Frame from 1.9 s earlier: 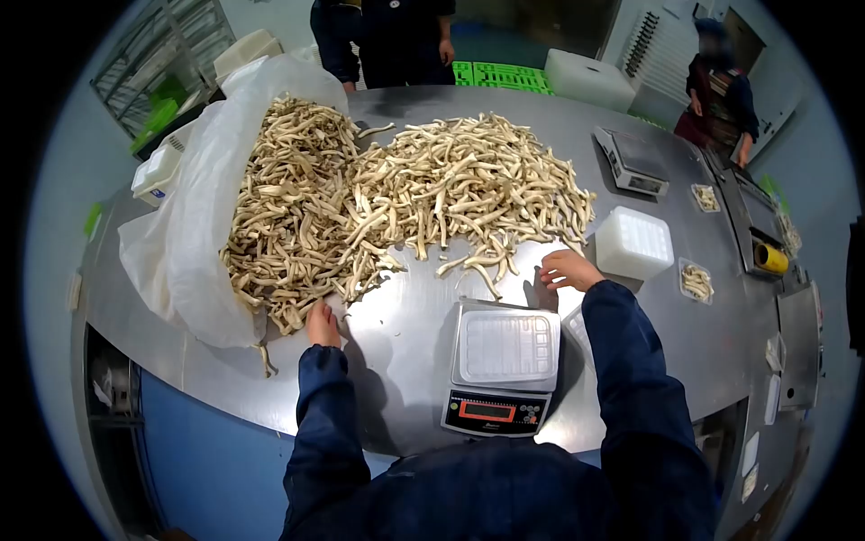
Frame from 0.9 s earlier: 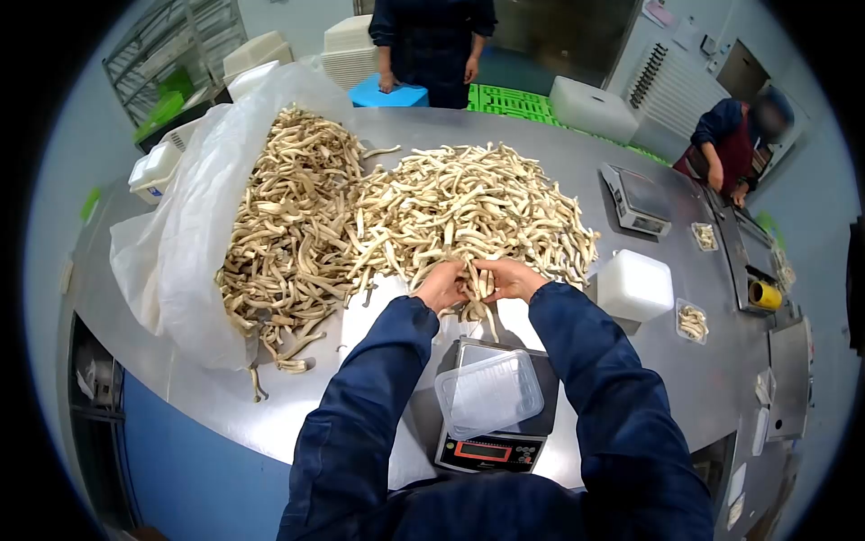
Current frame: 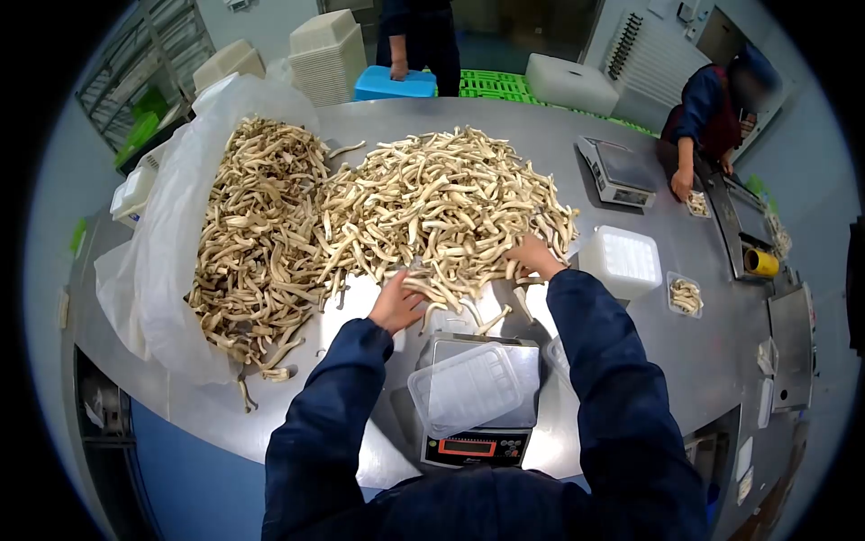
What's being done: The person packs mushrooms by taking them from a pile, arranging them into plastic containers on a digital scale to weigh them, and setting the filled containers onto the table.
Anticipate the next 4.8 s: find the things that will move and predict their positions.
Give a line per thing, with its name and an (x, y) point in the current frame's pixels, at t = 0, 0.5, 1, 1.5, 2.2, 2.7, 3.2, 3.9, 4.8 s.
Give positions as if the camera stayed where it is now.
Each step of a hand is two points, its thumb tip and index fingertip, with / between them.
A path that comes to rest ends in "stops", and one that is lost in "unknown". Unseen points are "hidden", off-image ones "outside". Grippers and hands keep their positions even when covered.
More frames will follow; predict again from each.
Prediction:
handful of pale mushrooms: hidden hidden hidden hidden hidden (509, 314) (476, 273) (477, 398) (481, 399)
handful of pale mushrooms: (466, 270) (480, 256) (494, 239) (527, 255) (547, 280) hidden hidden hidden hidden
left hand: (403, 271)/(413, 275) (461, 214)/(479, 222) (466, 195)/(481, 219) (452, 397)/(434, 328) (459, 419)/(462, 354) (433, 310)/(439, 322) (442, 268)/(450, 268) (430, 362)/(451, 347) (341, 430)/(348, 407)
right hand: (505, 253)/(511, 246) (479, 239)/(479, 244) (492, 221)/(492, 223) (518, 238)/(520, 240) (539, 271)/(532, 270) (522, 328)/(503, 315) (492, 266)/(481, 246) (489, 402)/(470, 369) (527, 301)/(533, 295)

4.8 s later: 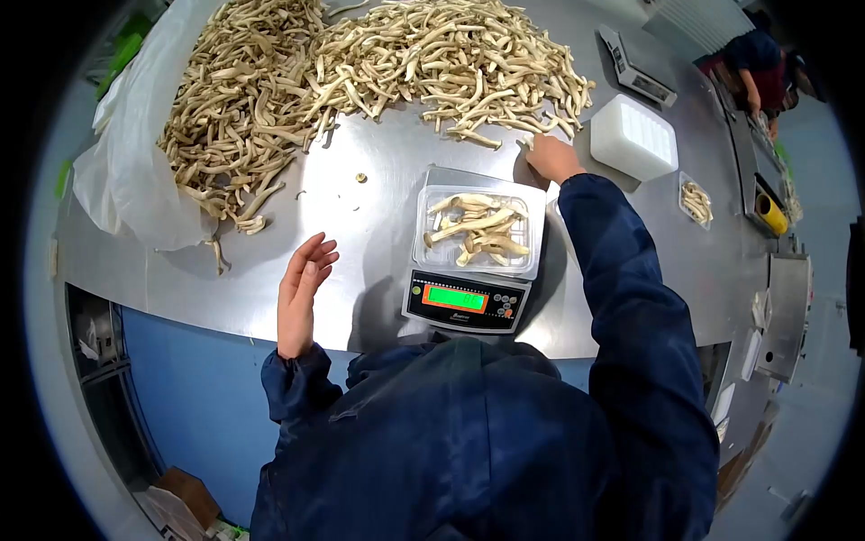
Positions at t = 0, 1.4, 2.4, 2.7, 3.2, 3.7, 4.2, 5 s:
left hand: (308, 259)/(321, 236) (391, 254)/(398, 233) (485, 275)/(487, 207) (455, 246)/(471, 197) (453, 226)/(473, 188) (376, 188)/(379, 163) (424, 135)/(431, 126) (241, 210)/(237, 199)
right hand: (533, 153)/(540, 149) (559, 227)/(555, 214) (516, 268)/(507, 259) (506, 271)/(505, 260) (500, 267)/(499, 260) (586, 190)/(583, 186) (597, 227)/(590, 224) (602, 232)/(596, 229)

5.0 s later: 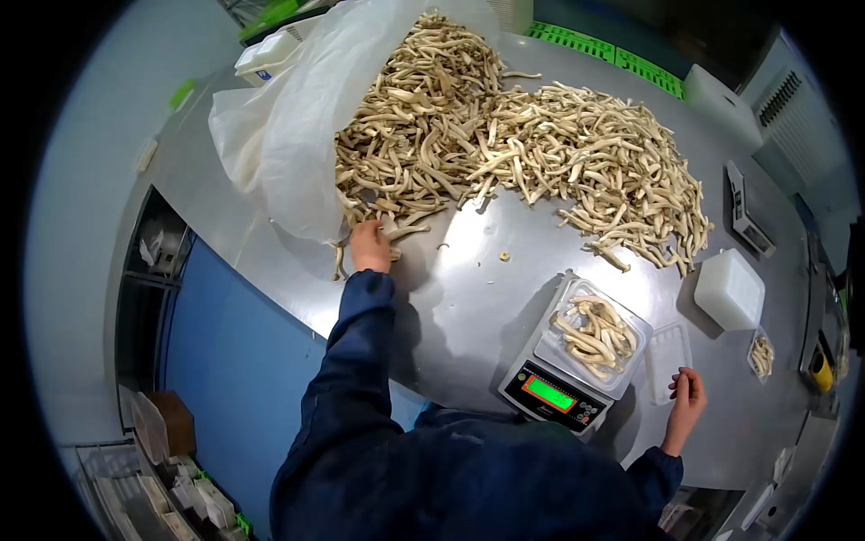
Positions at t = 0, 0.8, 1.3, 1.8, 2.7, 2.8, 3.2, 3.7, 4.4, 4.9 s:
small mushroom piece: hidden (414, 247) (412, 237) (412, 267) (646, 353) (629, 329) hidden hidden hidden hidden
left hand: (380, 233)/(380, 221) (349, 264)/(338, 251) (416, 242)/(409, 233) (401, 259)/(408, 256) (525, 316)/(533, 300) (527, 314)/(533, 301) (535, 316)/(546, 297) (434, 285)/(433, 267) (456, 249)/(457, 251) (548, 312)/(556, 282)
right hand: (683, 375)/(679, 371) (685, 380)/(681, 374) (687, 379)/(683, 375) (689, 375)/(685, 369) (664, 334)/(645, 329) (640, 306)/(618, 305) (610, 292)/(597, 282) (696, 396)/(690, 388) (696, 398)/(688, 390) (655, 362)/(653, 354)

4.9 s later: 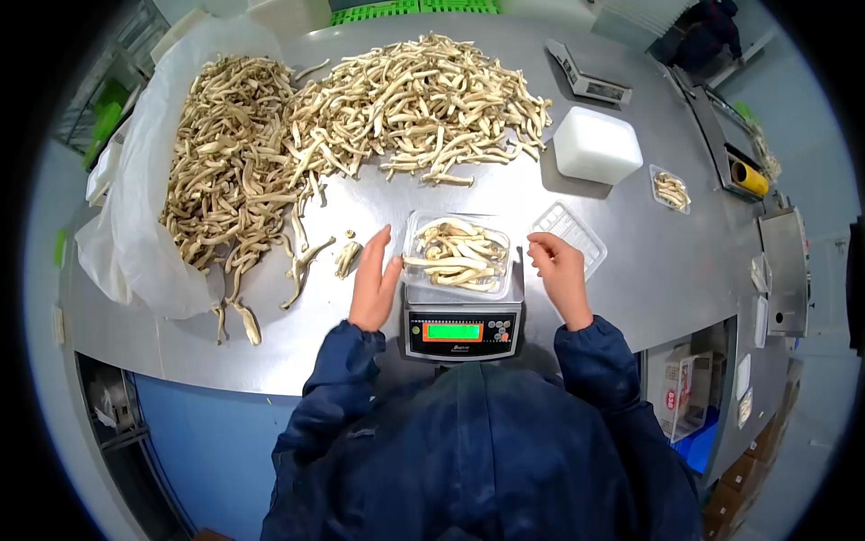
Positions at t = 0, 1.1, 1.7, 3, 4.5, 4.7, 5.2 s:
left hand: (393, 258)/(387, 228) (446, 291)/(439, 277) (450, 272)/(449, 269) (456, 290)/(449, 225) (459, 292)/(459, 217) (458, 293)/(455, 218) (459, 293)/(445, 230)
right hand: (534, 246)/(529, 240) (486, 278)/(494, 270) (492, 261)/(501, 252) (475, 277)/(470, 236) (467, 268)/(474, 225) (462, 270)/(468, 226) (475, 262)/(486, 225)

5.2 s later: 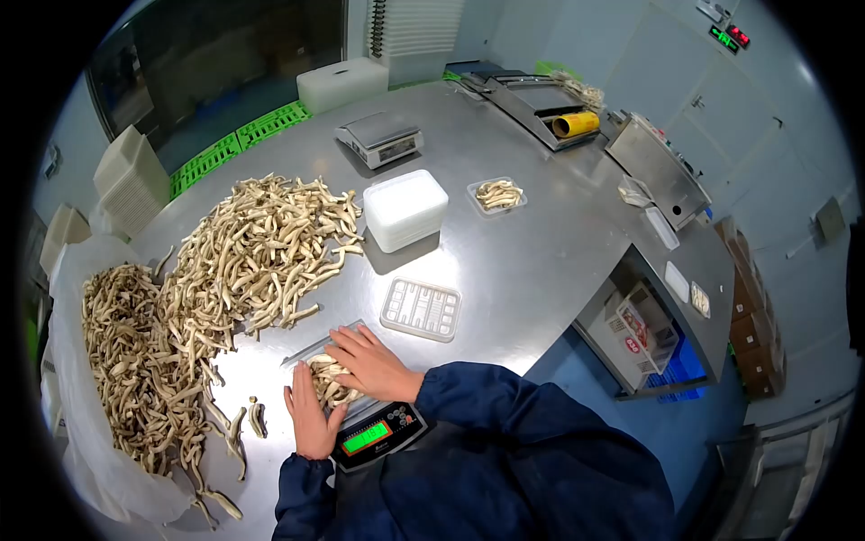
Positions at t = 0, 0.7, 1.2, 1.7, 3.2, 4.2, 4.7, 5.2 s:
clear plastic tray: (331, 377) (336, 378) (336, 378) (336, 377) (523, 231) (505, 200) stops
handful of pale mushrooms: (328, 380) (335, 378) (335, 378) (335, 378) (523, 230) (504, 199) stops
left hand: (345, 407)/(304, 367) (292, 422)/(284, 408) (276, 431)/(264, 414) (302, 419)/(296, 405) (261, 421)/(253, 405) (256, 434)/(248, 416) (238, 464)/(230, 448) (245, 445)/(236, 429)
right hand: (339, 379)/(330, 346) (397, 330)/(395, 330) (370, 350)/(370, 346) (355, 327)/(356, 330) (523, 253)/(532, 251) (420, 210)/(416, 202) (414, 216)/(416, 216) (427, 325)/(430, 325)

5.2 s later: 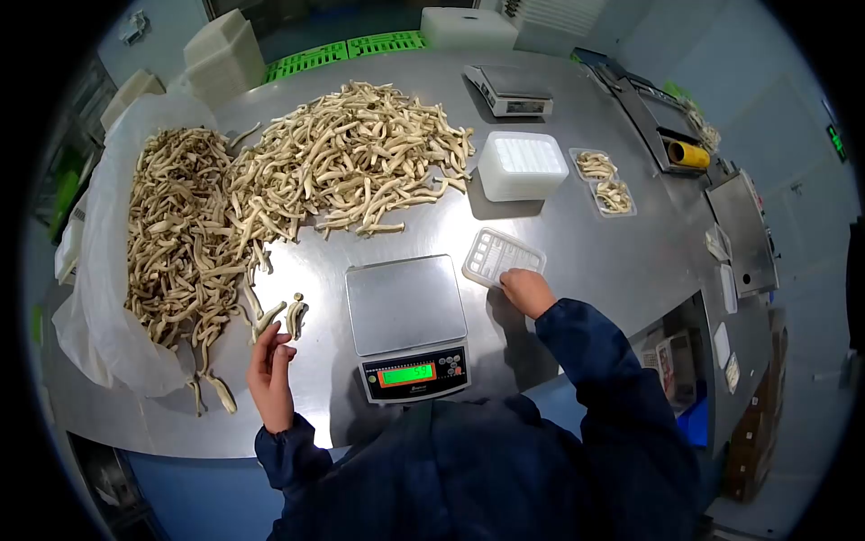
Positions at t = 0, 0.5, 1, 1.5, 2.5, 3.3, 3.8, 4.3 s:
clear plastic tray: (504, 260) (502, 262) (500, 255) (511, 211) (477, 286) (502, 225) (266, 254) (453, 341)
clear plastic tray: hidden hidden hidden hidden hidden (501, 347) (396, 315) (372, 319)
left hand: (282, 346)/(277, 325) (284, 353)/(279, 330) (291, 350)/(287, 328) (324, 343)/(319, 316) (441, 329)/(458, 308) (474, 266)/(466, 264) (246, 287)/(245, 266) (421, 392)/(447, 363)
right hand: (507, 286)/(509, 287) (506, 291)/(512, 291) (506, 279)/(507, 276) (528, 229)/(530, 233) (515, 262)/(499, 275) (520, 322)/(473, 309) (459, 323)/(433, 302) (531, 296)/(473, 274)

